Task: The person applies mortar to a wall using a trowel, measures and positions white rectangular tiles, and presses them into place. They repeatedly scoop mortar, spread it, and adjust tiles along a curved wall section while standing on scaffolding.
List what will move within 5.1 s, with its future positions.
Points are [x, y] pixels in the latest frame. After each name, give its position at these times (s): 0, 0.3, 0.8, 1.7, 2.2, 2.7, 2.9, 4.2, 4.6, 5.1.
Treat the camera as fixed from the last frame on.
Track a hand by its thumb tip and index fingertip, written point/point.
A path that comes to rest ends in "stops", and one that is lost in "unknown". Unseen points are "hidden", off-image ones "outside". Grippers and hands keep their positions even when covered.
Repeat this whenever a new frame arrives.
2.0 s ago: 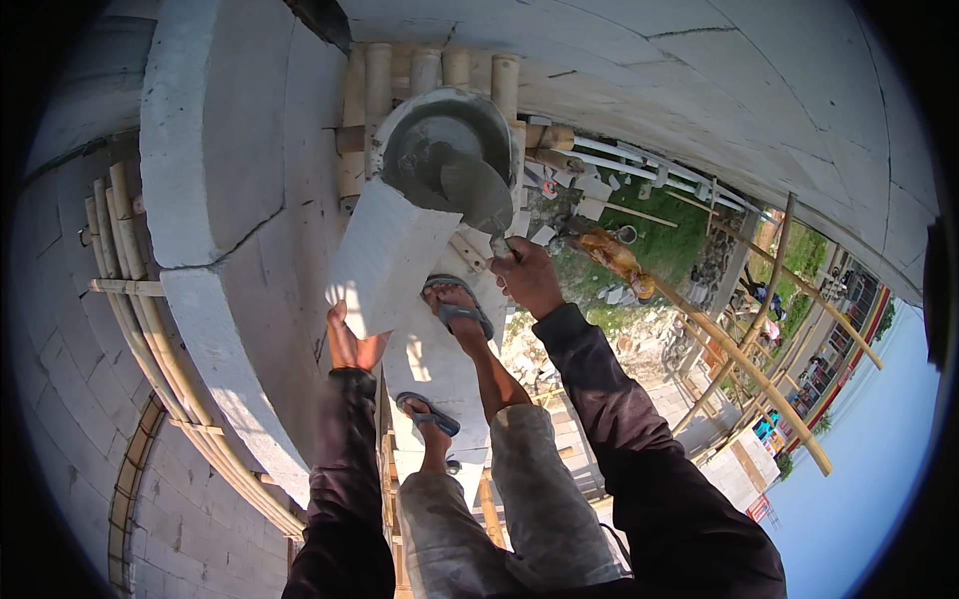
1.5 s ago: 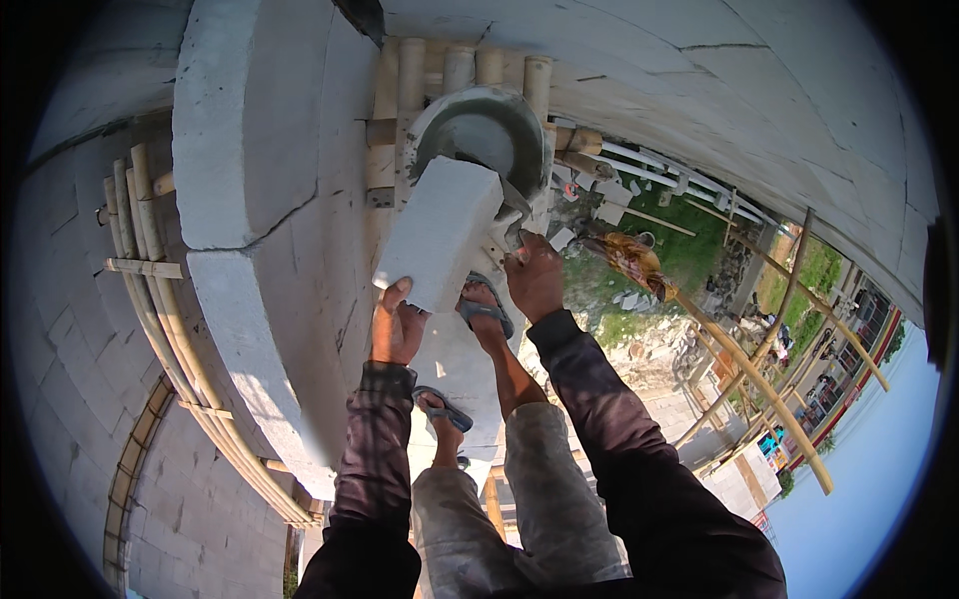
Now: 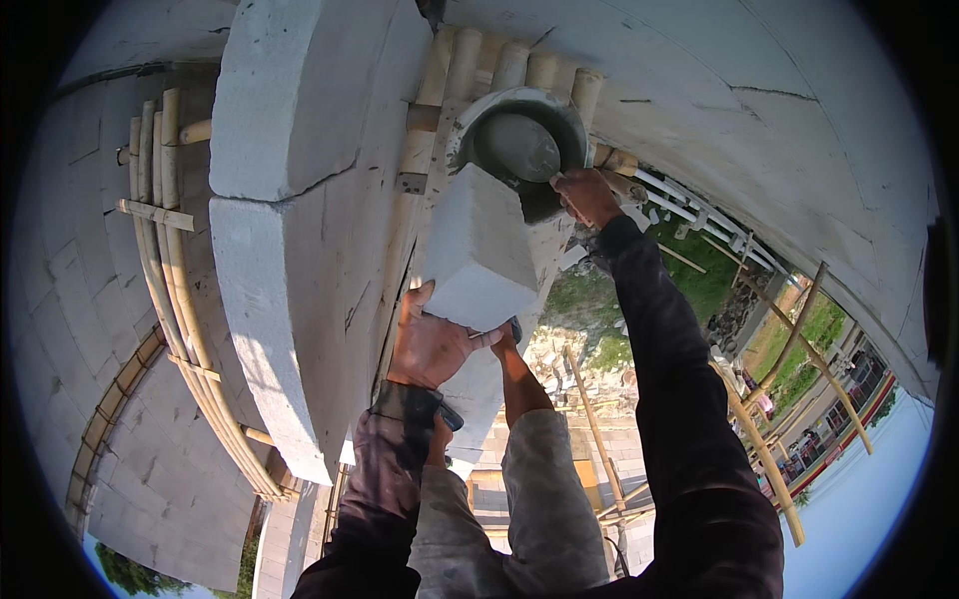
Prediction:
white concrete block: [477, 250] [494, 235] [497, 225] [497, 228] [501, 208] [494, 230] [484, 232] [500, 435] [385, 546] [374, 499]
metal mortar trowel: [527, 153] [561, 171] [579, 200] [554, 180] [561, 260] [557, 197] [546, 166] [549, 184] stops
left hand: [422, 282]/[472, 271] [434, 261]/[492, 254] [437, 240]/[493, 241] [437, 240]/[495, 245] [453, 208]/[502, 211] [423, 252]/[486, 251] [405, 263]/[463, 257] [389, 508]/[421, 477] [380, 578]/[396, 550] [366, 511]/[376, 499]
right hand: [556, 196]/[555, 192] [585, 241]/[594, 228] [583, 280]/[597, 266] [568, 244]/[581, 232] [571, 317]/[590, 295] [548, 232]/[563, 216] [549, 197]/[561, 199] [608, 319]/[608, 308] [491, 421]/[497, 413] [432, 487]/[434, 480]

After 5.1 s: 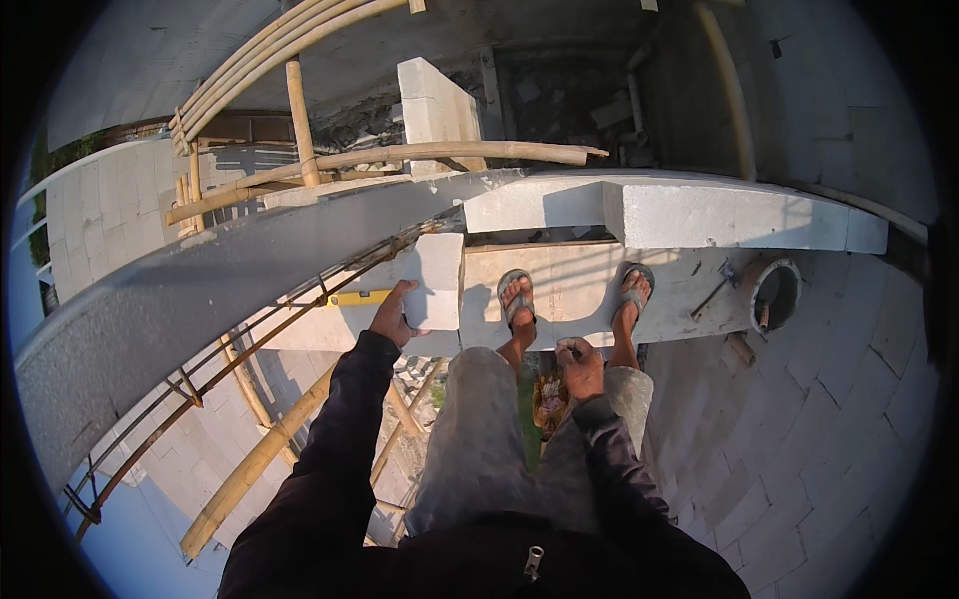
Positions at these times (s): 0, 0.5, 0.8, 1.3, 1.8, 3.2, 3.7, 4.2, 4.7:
white concrete block: [435, 282] [435, 276] [441, 260] [432, 231] [436, 216] [449, 205] [453, 210] [470, 190] [460, 191]
left hand: [411, 280]/[419, 281] [406, 272]/[415, 277] [413, 251]/[428, 246] [414, 219]/[427, 217] [437, 342]/[450, 332] [525, 407]/[524, 402] [462, 290]/[472, 282] [469, 216]/[468, 211] [473, 209]/[481, 212]
right hand: [559, 350]/[560, 347] [558, 337]/[557, 334] [539, 314]/[540, 289] [444, 276]/[423, 229] [446, 236]/[424, 184] [465, 220]/[441, 174] [466, 227]/[442, 182] [458, 161]/[461, 156] [462, 160]/[463, 152]

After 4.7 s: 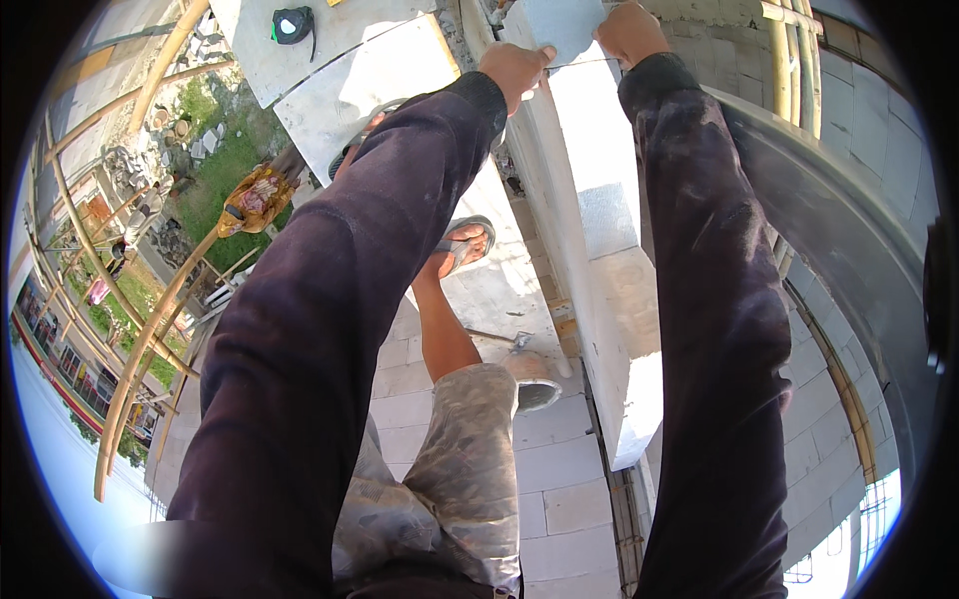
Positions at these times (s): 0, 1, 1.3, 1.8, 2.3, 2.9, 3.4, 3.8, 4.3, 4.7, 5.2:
white concrete block: [560, 30] [560, 32] [587, 35] [587, 35] [587, 35] [587, 35] [587, 35] [587, 35] [587, 35] [587, 35] [571, 33]
wooden-handled hatchet hammer: [499, 337] [499, 337] [499, 337] [499, 337] [491, 349] [487, 310] [492, 136] [531, 130] [520, 132] [510, 171] [591, 150]
left hand: [550, 58]/[531, 63] [487, 193]/[487, 195] [483, 140]/[480, 131] [523, 87]/[529, 50] [510, 63]/[584, 65] [525, 43]/[577, 48] [562, 73]/[593, 64] [596, 139]/[554, 99] [580, 155]/[551, 120] [569, 116]/[548, 101] [550, 27]/[499, 0]
right hand: [610, 33]/[618, 34] [612, 44]/[616, 29] [548, 228]/[549, 222] [503, 319]/[507, 320] [451, 328]/[453, 337] [464, 329]/[469, 332] [505, 193]/[523, 183] [517, 177]/[543, 165] [514, 176]/[543, 169] [509, 244]/[527, 235] [550, 207]/[568, 196]

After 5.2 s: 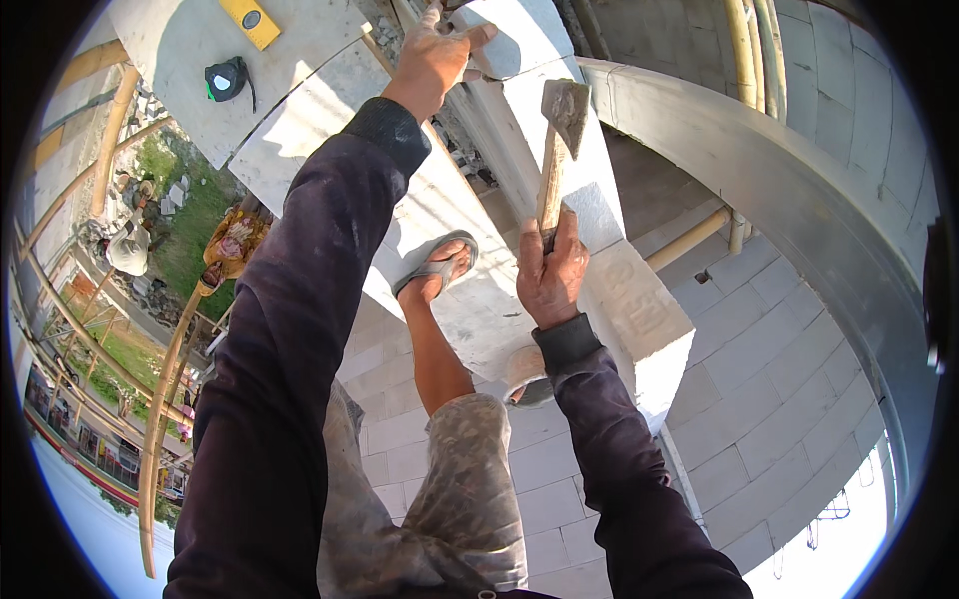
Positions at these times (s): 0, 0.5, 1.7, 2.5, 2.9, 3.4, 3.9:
white concrete block: [517, 36] [503, 38] [488, 29] stops
wooden-handled hatchet hammer: [557, 150] [540, 96] [612, 8] [622, 36] [569, 58] [542, 84] [488, 208]
left hand: [492, 32]/[432, 10] [491, 37]/[440, 13] [536, 67]/[505, 66] [512, 71]/[506, 74] [514, 55]/[500, 78] [488, 48]/[487, 65] [474, 23]/[438, 45]
right hand: [527, 227]/[543, 210] [524, 167]/[540, 159] outside/[592, 1] [588, 82]/[616, 82] [548, 127]/[566, 119] [531, 158]/[552, 138] [494, 280]/[511, 259]

